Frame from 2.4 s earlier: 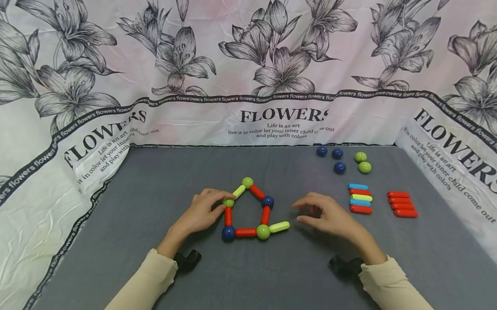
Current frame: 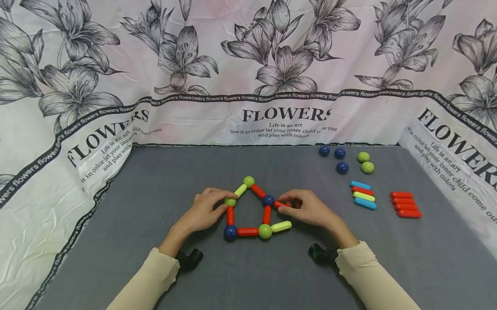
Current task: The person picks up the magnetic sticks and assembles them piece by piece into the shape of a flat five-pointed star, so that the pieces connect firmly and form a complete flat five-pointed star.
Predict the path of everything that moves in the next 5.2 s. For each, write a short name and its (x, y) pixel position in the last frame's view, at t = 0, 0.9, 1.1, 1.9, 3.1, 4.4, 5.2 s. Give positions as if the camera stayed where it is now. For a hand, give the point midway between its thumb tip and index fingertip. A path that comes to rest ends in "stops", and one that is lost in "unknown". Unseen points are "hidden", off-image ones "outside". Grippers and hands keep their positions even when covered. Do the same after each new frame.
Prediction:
dark blue magnetic ball: (342, 168) (342, 168) (342, 168) (342, 168) (320, 178) (294, 219) (294, 220)
right hand: (282, 206) (287, 217) (287, 217) (308, 184) (321, 177) (290, 220) (294, 217)

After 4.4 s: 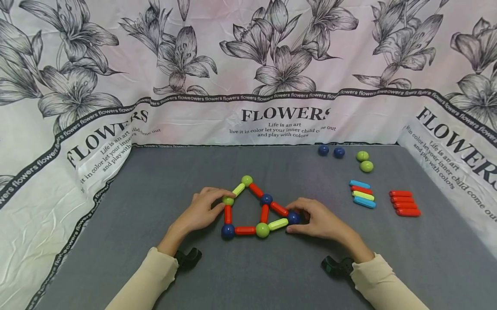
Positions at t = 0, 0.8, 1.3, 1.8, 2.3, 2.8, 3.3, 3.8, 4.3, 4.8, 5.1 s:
magnetic stick and ball frame: (247, 210) (247, 210) (246, 207) (245, 200) (244, 200) (244, 200) (246, 201) stops
red magnetic stick: (280, 209) (279, 209) (277, 212) (265, 221) (265, 221) (265, 221) (266, 222) (265, 224) (265, 227) stops
dark blue magnetic ball: (294, 218) (294, 220) (289, 224) (266, 239) (267, 238) (267, 238) (267, 240) (266, 243) (265, 246) stops
light blue magnetic stick: (364, 202) (364, 202) (364, 202) (364, 202) (364, 202) (364, 202) (333, 199) (280, 207) (280, 210) stops
lime green magnetic stick: (363, 195) (363, 195) (363, 195) (363, 195) (363, 195) (363, 195) (363, 195) (363, 195) (363, 195) (364, 196) (348, 197)
left hand: (235, 200) (235, 197) (236, 202) (237, 203) (234, 200) (235, 206) (235, 209) stops
right hand: (289, 220) (293, 216) (290, 224) (279, 235) (334, 194) (363, 202) (330, 201) (278, 209) (299, 198) (361, 195) (345, 198)

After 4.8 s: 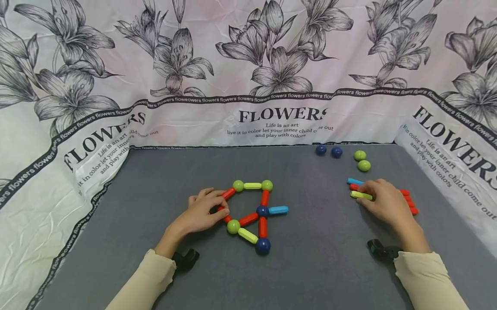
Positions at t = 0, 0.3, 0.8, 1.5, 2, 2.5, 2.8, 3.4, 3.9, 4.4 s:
lime green magnetic stick: (361, 195) (345, 197) (279, 195) stops
right hand: (359, 195) (342, 197) (283, 197) (304, 186) (287, 200) (287, 203) (287, 202) (287, 201) (301, 183) (361, 154)

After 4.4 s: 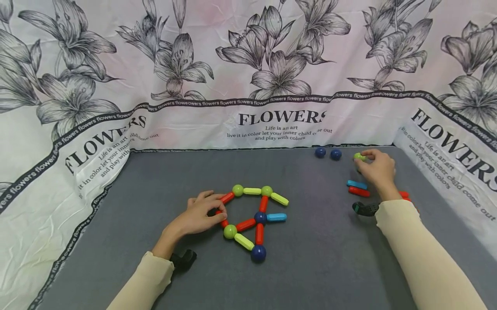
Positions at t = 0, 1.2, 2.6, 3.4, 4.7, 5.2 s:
red magnetic stick: (259, 234) (259, 234) (250, 237) (232, 232) (220, 226) (212, 218)
dark blue magnetic ball: (259, 253) (259, 253) (246, 257) (218, 244) (203, 231) hidden
light blue magnetic stick: (276, 217) (276, 217) (270, 219) (261, 229) (244, 237) (229, 233)
lime green magnetic stick: (280, 199) (280, 199) (276, 206) (274, 221) (261, 238) (245, 237)
green magnetic ball: hidden (296, 203) (287, 217) (275, 238) (253, 254) (233, 251)
left hand: (230, 216) (229, 216) (230, 208) (228, 197) (221, 207) (214, 200)
right hand: (360, 156) (295, 203) (284, 216) (284, 218) (297, 201) (352, 185)

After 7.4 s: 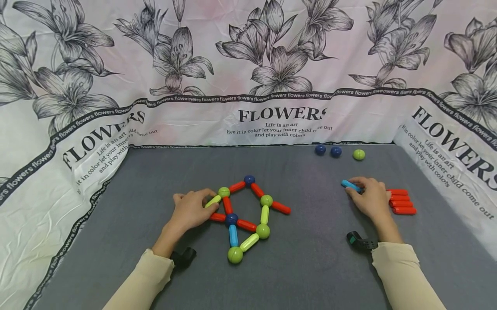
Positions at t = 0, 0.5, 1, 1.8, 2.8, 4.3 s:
light blue magnetic stick: (351, 186) (317, 191) (282, 218) (277, 226) stops
right hand: (350, 183) (316, 190) (281, 220) (283, 226) (285, 212) (296, 197)

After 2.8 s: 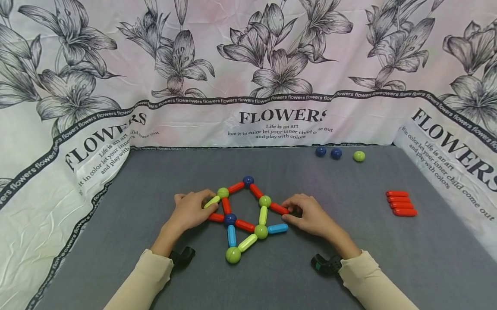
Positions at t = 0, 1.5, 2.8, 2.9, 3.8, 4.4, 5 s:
green magnetic ball: (359, 156) (359, 156) (350, 162) (343, 166) (294, 217) (292, 221) (296, 230)
right hand: (285, 213) (296, 198) (349, 160) (343, 163) (291, 218) (287, 222) (289, 216)

